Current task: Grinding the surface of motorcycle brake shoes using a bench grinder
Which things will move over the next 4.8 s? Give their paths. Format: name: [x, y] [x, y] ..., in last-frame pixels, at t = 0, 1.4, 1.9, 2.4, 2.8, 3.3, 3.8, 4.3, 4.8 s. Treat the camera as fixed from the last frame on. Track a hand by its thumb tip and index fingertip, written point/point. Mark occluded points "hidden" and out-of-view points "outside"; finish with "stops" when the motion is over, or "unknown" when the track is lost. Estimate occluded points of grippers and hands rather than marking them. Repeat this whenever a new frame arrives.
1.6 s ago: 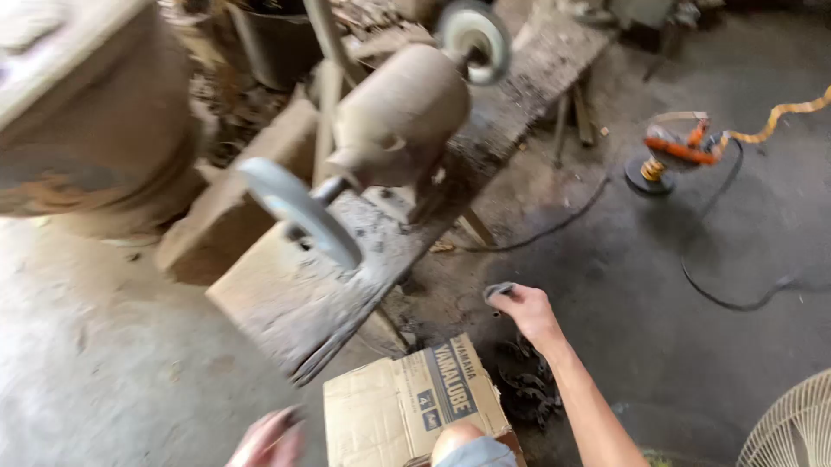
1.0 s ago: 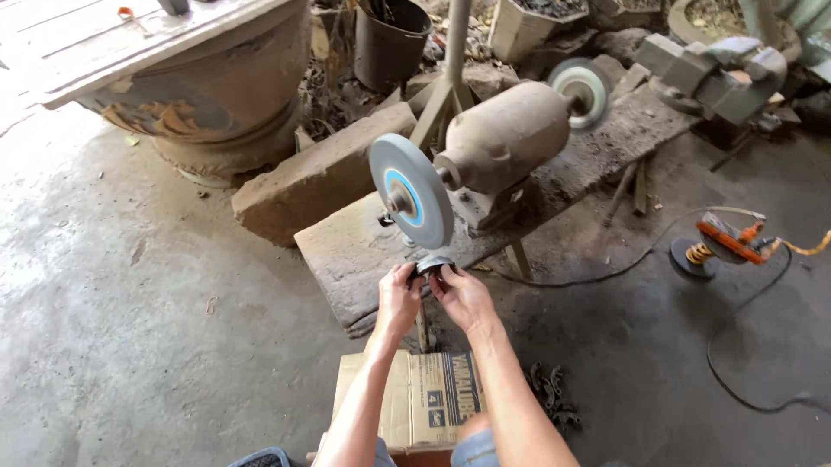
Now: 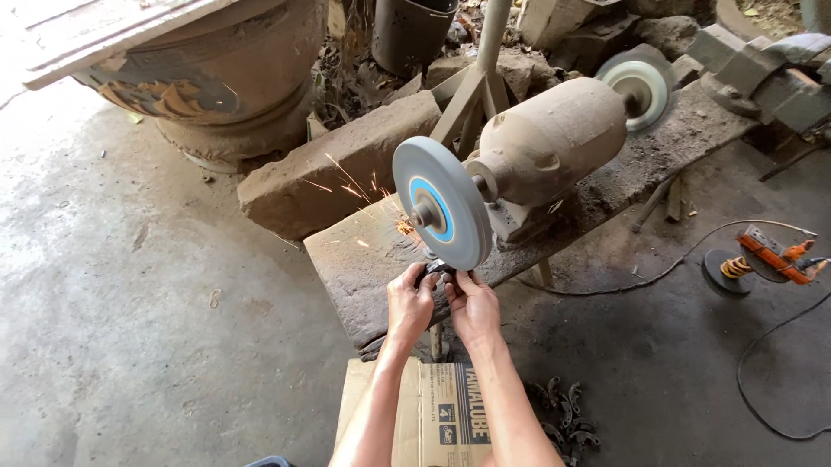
left hand: [438, 275]/[437, 274] [440, 281]/[440, 279] [446, 280]/[445, 280] [432, 289]/[432, 288] [438, 288]/[438, 286] [430, 289]/[430, 283] [433, 298]/[434, 289] [433, 291]/[434, 285] [432, 288]/[430, 284]

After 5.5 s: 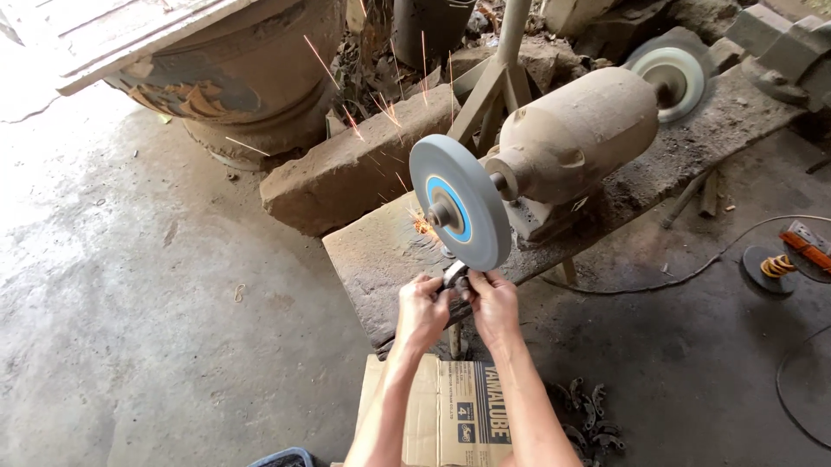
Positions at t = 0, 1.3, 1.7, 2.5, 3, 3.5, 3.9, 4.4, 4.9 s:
left hand: [454, 293]/[453, 293] [435, 292]/[433, 286] [445, 293]/[446, 291] [443, 290]/[442, 288] [434, 293]/[431, 292] [443, 290]/[442, 294] [445, 287]/[446, 288] [440, 292]/[440, 294] [445, 289]/[446, 288]
right hand: [471, 267]/[470, 267] [459, 271]/[458, 270] [466, 269]/[466, 271] [466, 270]/[464, 272] [458, 274]/[455, 275] [463, 269]/[462, 271] stops

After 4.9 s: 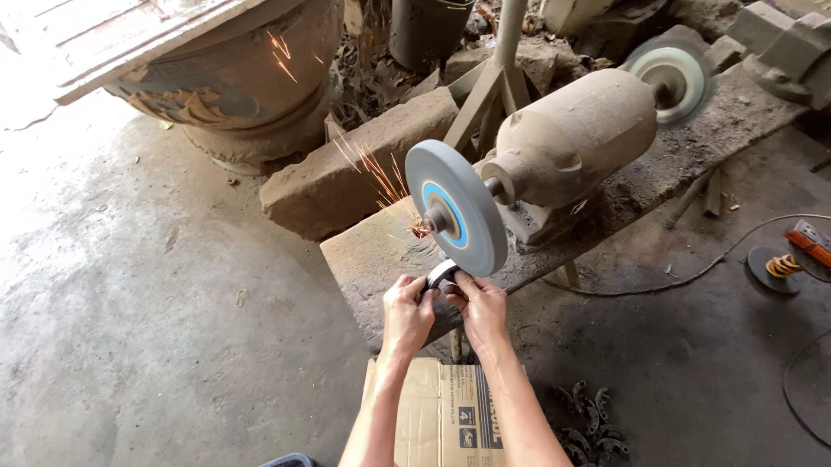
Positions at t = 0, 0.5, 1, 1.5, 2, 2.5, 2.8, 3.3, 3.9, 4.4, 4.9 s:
left hand: [436, 292]/[437, 291] [438, 289]/[438, 293] [424, 292]/[420, 297] [447, 286]/[447, 286] [454, 283]/[455, 285] [445, 285]/[446, 281] [442, 289]/[443, 285] [450, 285]/[450, 282] [452, 285]/[451, 284] [425, 296]/[424, 285] [447, 287]/[449, 283]
right hand: [459, 272]/[457, 274] [462, 271]/[461, 273] [449, 274]/[449, 275] [479, 274]/[477, 276] [480, 269]/[480, 270] [471, 268]/[470, 269] [470, 274]/[468, 274] [476, 270]/[477, 273] [480, 266]/[481, 269] [452, 276]/[451, 275] [473, 266]/[471, 267]

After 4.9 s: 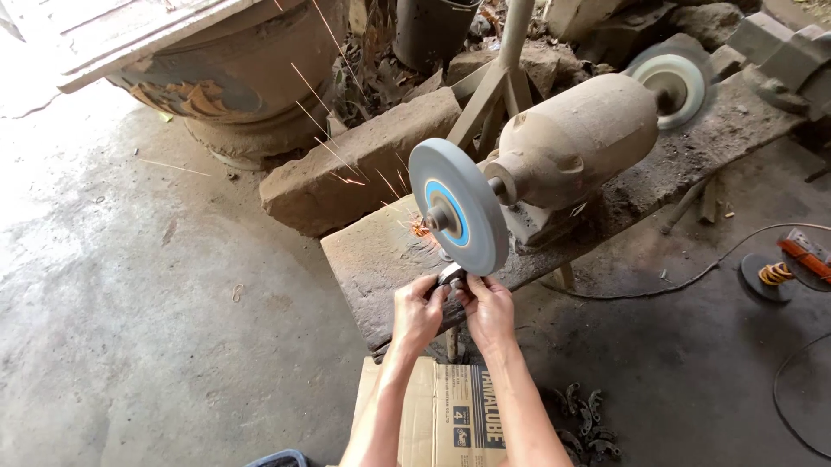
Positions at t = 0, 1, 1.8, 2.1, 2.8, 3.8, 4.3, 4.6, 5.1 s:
left hand: [445, 289]/[448, 285] [427, 294]/[426, 286] [440, 283]/[447, 281] [426, 293]/[426, 281] [436, 295]/[439, 289] [431, 296]/[431, 289] [434, 294]/[433, 285] [435, 293]/[434, 284] [428, 295]/[427, 287]
right hand: [471, 268]/[470, 269] [453, 275]/[453, 275] [472, 270]/[474, 273] [452, 274]/[452, 273] [461, 272]/[460, 273] [455, 276]/[454, 275] [455, 272]/[455, 274] [457, 270]/[458, 273] [451, 274]/[450, 274]

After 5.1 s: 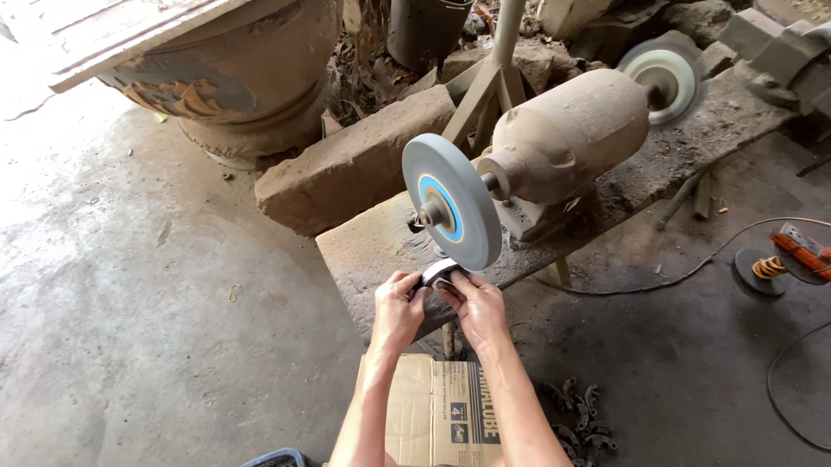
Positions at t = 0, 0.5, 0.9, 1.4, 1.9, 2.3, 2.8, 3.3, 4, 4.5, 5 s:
curved metal brake shoe: [438, 270] [437, 268] [437, 270] [449, 274] [468, 271] [457, 277] [457, 278] [463, 269] [444, 275] [386, 355] [358, 357]
left hand: [431, 290]/[429, 282] [430, 286]/[429, 284] [433, 285]/[429, 286] [440, 284]/[441, 280] [456, 275]/[454, 277] [452, 294]/[453, 293] [442, 297]/[442, 284] [455, 276]/[453, 265] [430, 297]/[428, 282] [390, 393]/[390, 365] [366, 394]/[363, 367]
right hand: [454, 270]/[454, 270] [456, 272]/[455, 270] [460, 271]/[459, 271] [473, 276]/[472, 277] [486, 272]/[486, 278] [472, 269]/[472, 271] [474, 280]/[475, 278] [487, 269]/[486, 271] [460, 272]/[459, 273] [391, 338]/[392, 345] [394, 336]/[390, 344]

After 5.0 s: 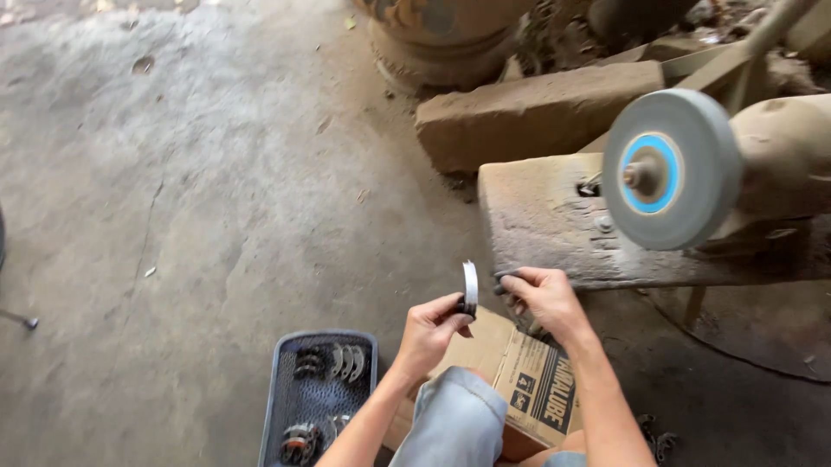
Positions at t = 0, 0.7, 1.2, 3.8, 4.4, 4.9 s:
curved metal brake shoe: [470, 287] [307, 410] [349, 358] hidden hidden hidden
curved metal brake shoe: hidden hidden hidden [634, 402] [595, 270] [587, 245]
left hand: [465, 321]/[470, 297] [330, 420]/[321, 413] [362, 370]/[354, 365] [434, 273]/[438, 262] [590, 288]/[589, 285] [575, 249]/[574, 244]
right hand: [507, 283]/[500, 288] [512, 272]/[511, 269] [514, 271]/[512, 274] [638, 403]/[641, 400] [608, 260]/[614, 260] [605, 251]/[602, 254]

